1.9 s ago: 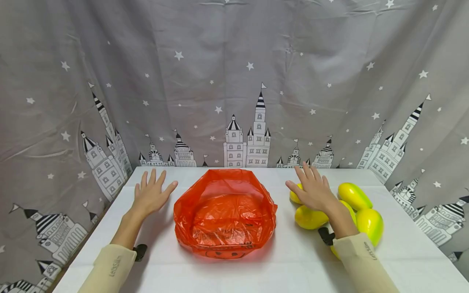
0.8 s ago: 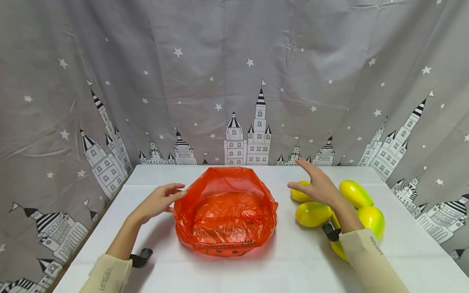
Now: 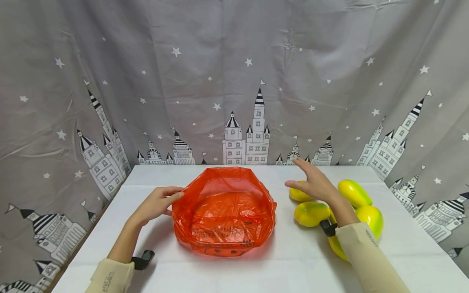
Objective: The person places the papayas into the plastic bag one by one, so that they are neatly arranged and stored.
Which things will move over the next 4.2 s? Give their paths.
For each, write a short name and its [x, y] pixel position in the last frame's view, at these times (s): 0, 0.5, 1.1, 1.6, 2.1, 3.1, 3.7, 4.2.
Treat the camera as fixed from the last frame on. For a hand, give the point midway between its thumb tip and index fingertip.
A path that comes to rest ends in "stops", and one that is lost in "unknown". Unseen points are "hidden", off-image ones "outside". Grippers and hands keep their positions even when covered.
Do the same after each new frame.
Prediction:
right hand: [280, 171] [280, 177] [284, 182] [287, 185] stops

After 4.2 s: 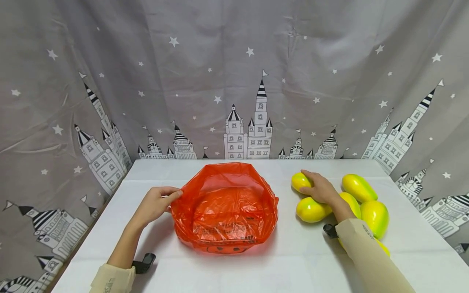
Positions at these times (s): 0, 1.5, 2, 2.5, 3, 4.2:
yellow-green papaya: [304, 183] [301, 173] [290, 171] [275, 172] [255, 175] [223, 178]
right hand: [292, 179] [291, 169] [277, 168] [263, 169] [244, 171] [212, 177]

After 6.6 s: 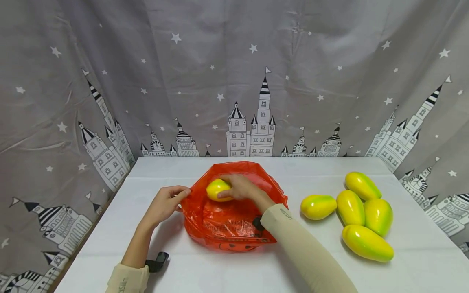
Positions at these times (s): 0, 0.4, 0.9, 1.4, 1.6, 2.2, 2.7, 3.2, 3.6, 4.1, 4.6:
right hand: [207, 187] [207, 186] [208, 187] [210, 187] [211, 186] [210, 187] [212, 188] [230, 185] [244, 182] [266, 186] [282, 190]

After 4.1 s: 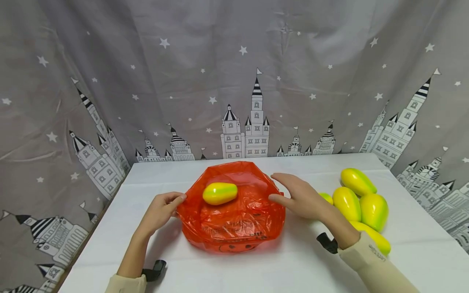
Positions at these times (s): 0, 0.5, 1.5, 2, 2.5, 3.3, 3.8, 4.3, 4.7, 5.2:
yellow-green papaya: [322, 201] [322, 201] [322, 201] [312, 205] [311, 204] [308, 206] stops
right hand: [261, 186] [277, 190] [289, 195] [291, 202] stops

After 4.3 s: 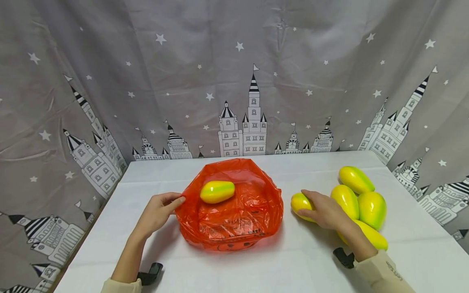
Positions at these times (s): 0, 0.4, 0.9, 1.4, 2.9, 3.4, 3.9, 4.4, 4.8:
yellow-green papaya: [306, 206] [306, 206] [306, 207] [306, 200] [296, 193] [288, 192] [280, 192] [264, 197] [254, 201]
right hand: [290, 200] [290, 201] [290, 200] [292, 193] [281, 190] [273, 189] [266, 189] [247, 195] [240, 198]

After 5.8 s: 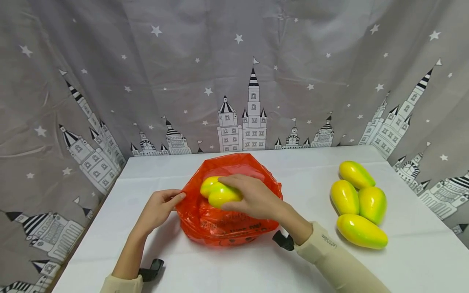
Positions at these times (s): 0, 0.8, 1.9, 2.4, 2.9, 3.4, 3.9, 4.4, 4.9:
yellow-green papaya: [226, 196] [211, 196] [208, 204] stops
right hand: [210, 193] [199, 197] [197, 200] [198, 201] [198, 201] [199, 199] [199, 198] [200, 196] [200, 191]

